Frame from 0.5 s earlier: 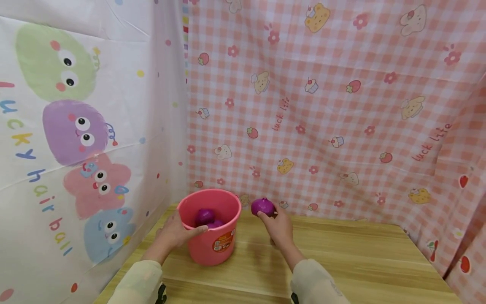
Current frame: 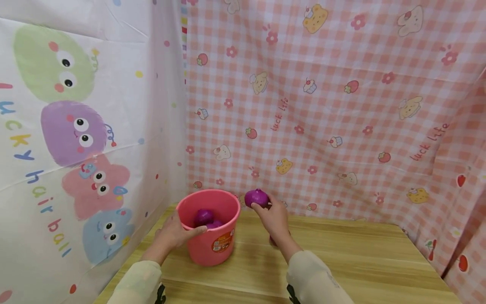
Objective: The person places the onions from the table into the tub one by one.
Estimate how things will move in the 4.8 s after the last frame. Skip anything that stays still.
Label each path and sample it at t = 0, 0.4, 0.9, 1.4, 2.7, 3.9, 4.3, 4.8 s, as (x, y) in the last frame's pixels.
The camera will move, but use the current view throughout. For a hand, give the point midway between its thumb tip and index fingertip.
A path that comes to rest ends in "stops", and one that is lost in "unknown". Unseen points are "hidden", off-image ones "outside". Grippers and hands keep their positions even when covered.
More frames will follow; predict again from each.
purple onion: (256, 198) (246, 196) (236, 196) (228, 199) (222, 213) stops
right hand: (255, 196) (246, 193) (236, 192) (232, 193) (262, 195) (282, 221) (282, 227) (280, 229)

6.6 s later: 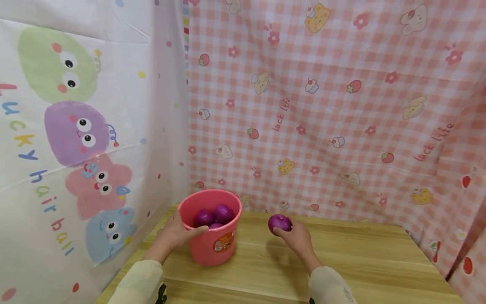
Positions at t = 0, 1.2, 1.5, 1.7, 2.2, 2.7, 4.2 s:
purple onion: (279, 225) (263, 205) (256, 201) (249, 199) (235, 199) (230, 202) hidden
right hand: (277, 220) (261, 200) (252, 196) (246, 195) (234, 195) (229, 197) (236, 197)

